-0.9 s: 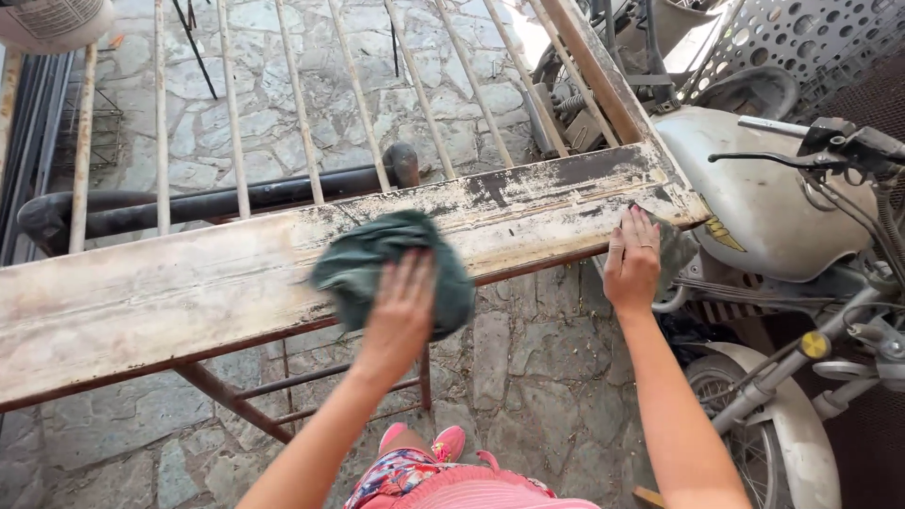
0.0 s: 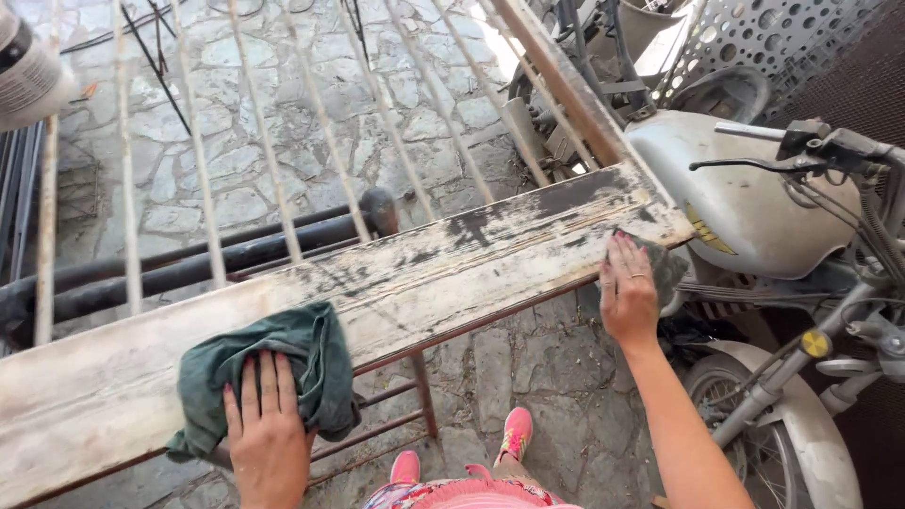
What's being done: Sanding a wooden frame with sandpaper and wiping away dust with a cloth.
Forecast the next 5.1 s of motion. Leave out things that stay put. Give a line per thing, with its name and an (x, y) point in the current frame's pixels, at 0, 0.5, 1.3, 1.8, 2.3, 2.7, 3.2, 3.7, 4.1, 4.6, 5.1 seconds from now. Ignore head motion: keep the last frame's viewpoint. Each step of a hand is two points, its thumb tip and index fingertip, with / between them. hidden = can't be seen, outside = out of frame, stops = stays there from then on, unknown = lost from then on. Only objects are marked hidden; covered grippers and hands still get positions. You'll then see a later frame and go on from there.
dark green cloth: (266, 379) (560, 270) (501, 294) (630, 242) (403, 332) (407, 326) stops
dark gray sandpaper piece: (655, 269) (716, 240) (724, 238) (732, 237) (694, 251) (711, 246) (634, 275) (578, 266) (651, 264) (640, 268) (614, 287)
left hand: (320, 430)/(283, 353) (584, 291)/(598, 252) (524, 313)/(533, 272) (650, 268)/(669, 232) (431, 380)/(415, 311) (437, 379)/(420, 310) (444, 375)/(428, 308) (436, 371)/(421, 307) (434, 367)/(421, 307) (438, 375)/(422, 306) (435, 376)/(421, 307)
right hand: (605, 267)/(611, 239) (674, 258)/(667, 229) (679, 257)/(673, 230) (706, 240)/(691, 219) (649, 279)/(650, 248) (661, 272)/(665, 243) (584, 303)/(587, 268) (571, 268)/(599, 227) (627, 279)/(664, 238) (620, 289)/(642, 245) (613, 297)/(638, 251)

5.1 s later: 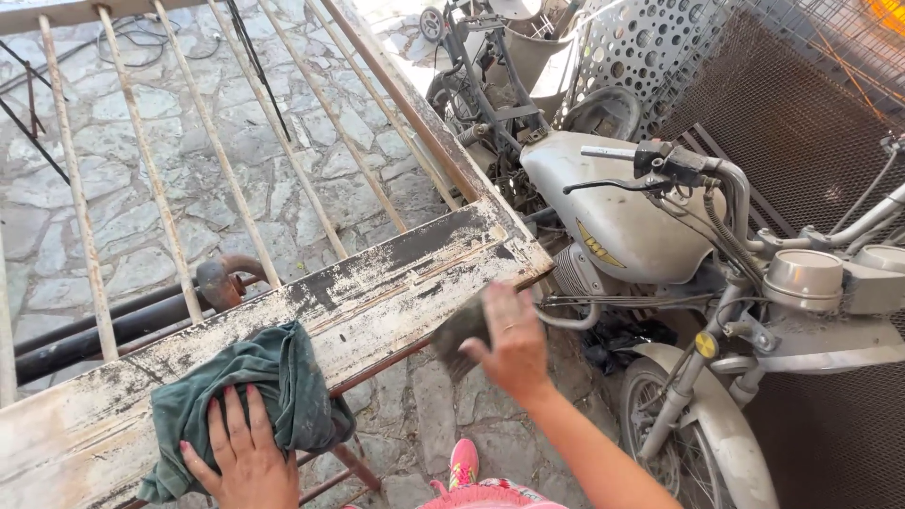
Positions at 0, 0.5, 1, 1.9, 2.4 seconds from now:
dark gray sandpaper piece: (468, 334) (458, 346) (478, 328) (484, 324) (508, 305)
right hand: (464, 345)/(491, 292) (470, 342)/(490, 291) (490, 320)/(502, 283) (497, 323)/(512, 279) (504, 309)/(522, 273)

